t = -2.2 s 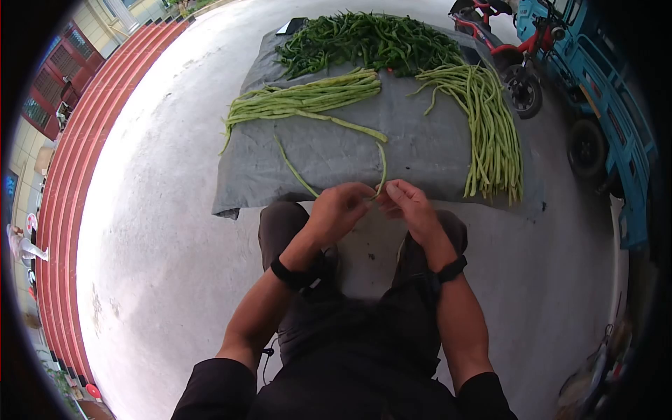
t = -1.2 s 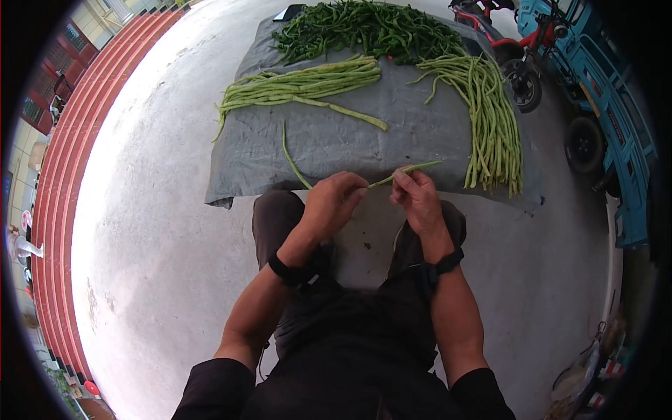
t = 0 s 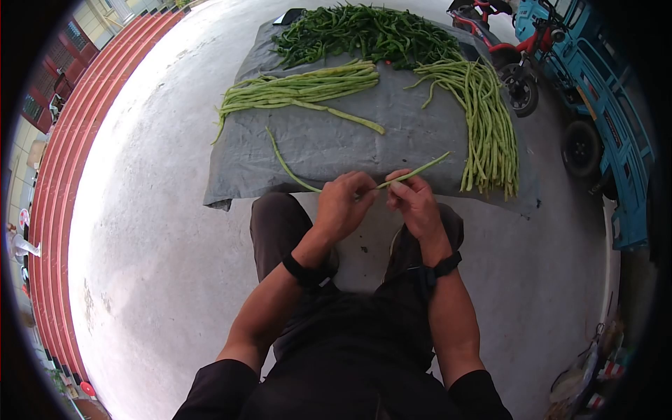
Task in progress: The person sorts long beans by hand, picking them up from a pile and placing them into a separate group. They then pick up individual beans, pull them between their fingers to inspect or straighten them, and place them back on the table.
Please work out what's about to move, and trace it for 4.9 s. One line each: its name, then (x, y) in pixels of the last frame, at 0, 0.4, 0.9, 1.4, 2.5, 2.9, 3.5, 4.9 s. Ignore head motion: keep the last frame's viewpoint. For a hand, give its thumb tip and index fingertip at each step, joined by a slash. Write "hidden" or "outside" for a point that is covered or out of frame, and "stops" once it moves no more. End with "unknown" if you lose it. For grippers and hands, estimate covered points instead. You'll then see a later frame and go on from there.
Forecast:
right hand: (396, 183)/(390, 179) (394, 183)/(388, 180) (392, 183)/(386, 181) (398, 176)/(394, 179) (383, 187)/(380, 187) (380, 191)/(379, 192) (388, 184)/(381, 185) (383, 185)/(381, 189)

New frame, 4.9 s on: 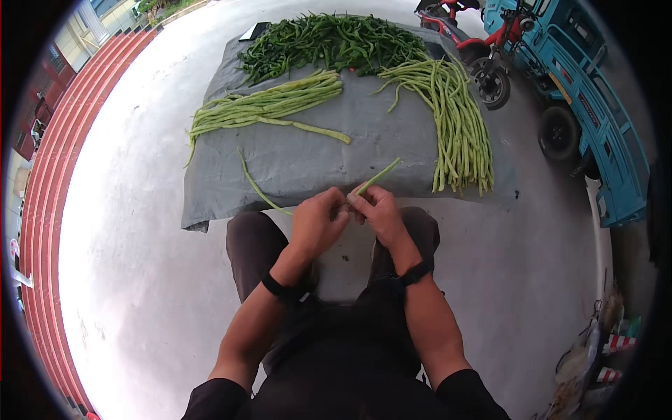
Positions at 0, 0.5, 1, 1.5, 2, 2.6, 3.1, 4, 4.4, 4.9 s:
thin green long bean: (315, 215) (315, 215) (310, 217) (309, 218) (310, 217) (317, 210) (313, 214) (315, 209) (317, 208) (307, 204)
left hand: (342, 210)/(340, 205) (347, 209)/(340, 205) (341, 211)/(334, 208) (339, 213)/(333, 212) (341, 212)/(336, 212) (348, 200)/(348, 202) (344, 210)/(343, 210) (342, 200)/(343, 202) (345, 190)/(346, 195) (318, 176)/(316, 178)
right hand: (350, 195)/(349, 199) (352, 195)/(351, 198) (354, 194)/(353, 196) (354, 196)/(351, 197) (356, 195)/(353, 197) (372, 188)/(364, 188) (365, 192)/(361, 192) (368, 191)/(361, 192) (372, 189)/(366, 188) (377, 172)/(374, 178)

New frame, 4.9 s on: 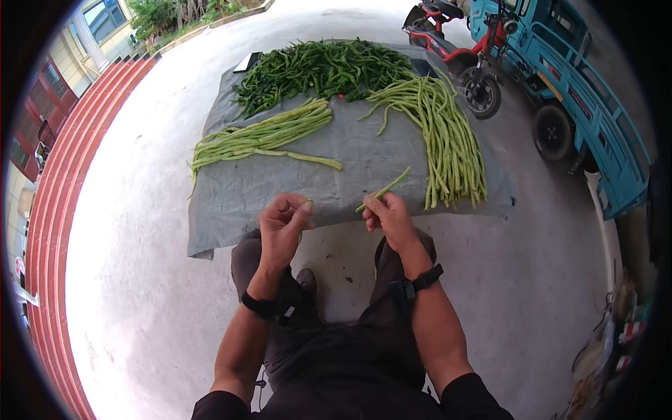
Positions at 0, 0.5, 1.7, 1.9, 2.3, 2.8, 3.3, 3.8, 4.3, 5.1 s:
thin green long bean: (300, 231) (313, 234) hidden hidden (282, 256) (277, 267) (273, 274) (280, 270) (315, 251) (332, 265)
short green bean piece: (384, 189) (420, 171) hidden hidden hidden hidden hidden hidden (419, 169) (419, 169)
left hand: (309, 205)/(308, 206) (319, 211)/(316, 212) (328, 242)/(333, 237) (337, 250)/(336, 245) (338, 259)/(331, 250) (336, 267)/(327, 258) (335, 262)/(324, 258) (314, 245)/(314, 240) (316, 248)/(315, 226) (312, 269)/(311, 264)
right hand: (367, 196)/(365, 202) (410, 182)/(420, 188) (340, 241)/(347, 242) (353, 237)/(358, 240) (358, 249)/(356, 250) (347, 252)/(348, 253) (348, 244)/(351, 242) (360, 210)/(357, 211) (329, 255)/(322, 242) (360, 275)/(364, 265)

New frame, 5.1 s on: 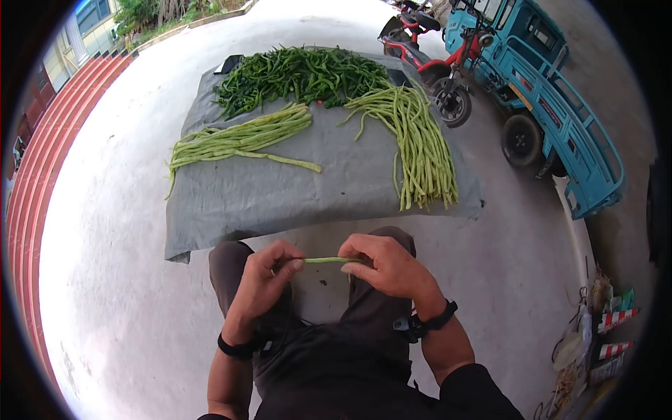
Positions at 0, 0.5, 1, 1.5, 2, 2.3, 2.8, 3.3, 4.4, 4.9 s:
thin green long bean: (320, 260) (341, 192) (436, 163) (431, 164) hidden hidden hidden hidden hidden hidden
bumpy pale long bean with kinked tip: (262, 155) (262, 155) (262, 155) (262, 155) (262, 155) (245, 161) (245, 173) (262, 186) (313, 257) (315, 244)
left hand: (300, 265)/(299, 261) (275, 247)/(272, 238) (248, 244)/(246, 237) (245, 242)/(241, 233) (250, 239)/(246, 235) (251, 239)/(247, 236) (251, 241)/(248, 238) (260, 240)/(256, 236) (227, 216)/(234, 213) (233, 198)/(237, 195)
right hand: (349, 268)/(352, 259) (371, 185)/(374, 184) (425, 163)/(428, 166) (420, 173)/(426, 174) (317, 183)/(313, 168) (313, 184)/(311, 176) (344, 183)/(353, 185) (382, 211)/(390, 211) (430, 278)/(433, 274) (422, 281)/(421, 275)

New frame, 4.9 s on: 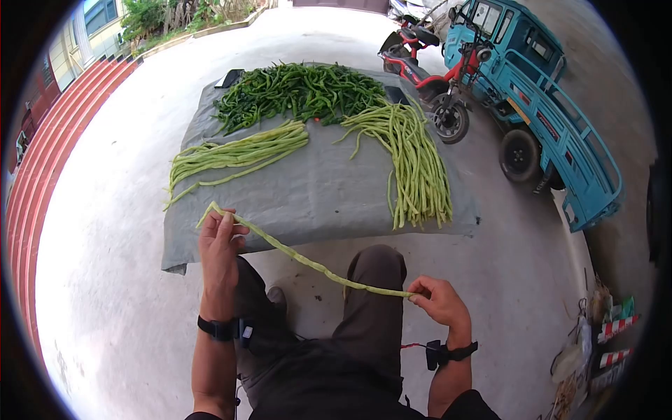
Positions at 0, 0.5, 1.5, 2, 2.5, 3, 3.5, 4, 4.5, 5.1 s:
bumpy pale long bean with kinked tip: (307, 261) (318, 239) (417, 154) (415, 156) hidden hidden hidden hidden hidden hidden
curved pale long bean: (237, 175) (237, 175) (237, 175) (237, 175) (237, 175) (237, 175) (237, 175) (237, 175) (237, 191) (234, 198)
left hand: (227, 215)/(232, 212) (259, 180)/(263, 175) (352, 177)/(350, 171) (328, 217)/(330, 214) (305, 235)/(308, 232) (300, 217)/(300, 212) (269, 173)/(261, 162) (265, 176)/(261, 169) (260, 172)/(260, 169) (268, 162)/(266, 158)
right hand: (413, 299)/(413, 293) (409, 307)/(413, 301) (433, 205)/(438, 206) (435, 204)/(441, 206) (347, 251)/(354, 239) (347, 253)/(354, 246) (351, 253)/(357, 250) (335, 253)/(341, 250) (328, 232)/(330, 234) (313, 149)/(313, 134)

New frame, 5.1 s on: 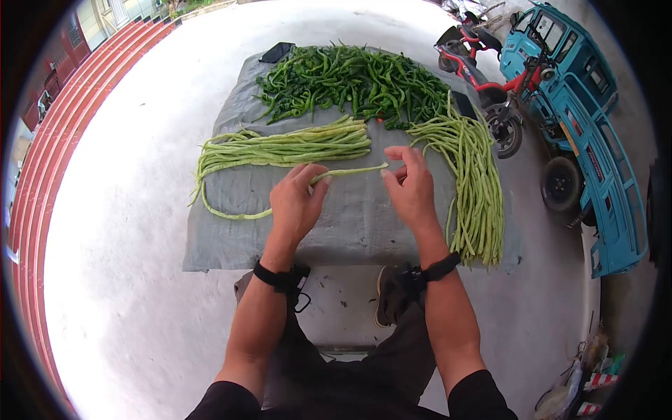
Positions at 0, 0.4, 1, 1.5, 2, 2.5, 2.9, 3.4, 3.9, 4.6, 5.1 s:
curved pale long bean: (276, 209) (287, 199) (322, 192) (317, 162) (311, 158) (326, 162) (330, 164) (350, 173) (347, 177) (349, 179) (366, 186)
left hand: (327, 180)/(324, 173) (339, 172)/(337, 165) (378, 191)/(382, 181) (358, 168)/(359, 156) (342, 162)/(351, 158) (354, 170)/(365, 169) (345, 165)/(355, 165) (363, 173)/(365, 172) (326, 154)/(341, 153) (333, 155)/(327, 143) (307, 154)/(321, 151)
right hand: (385, 174)/(388, 155) (379, 180)/(379, 167) (393, 179)/(393, 178) (392, 191)/(393, 188) (374, 210)/(370, 205) (377, 203)/(371, 206) (385, 213)/(388, 209) (381, 207)/(382, 206) (387, 214)/(388, 219) (378, 213)/(380, 217) (389, 200)/(387, 207)

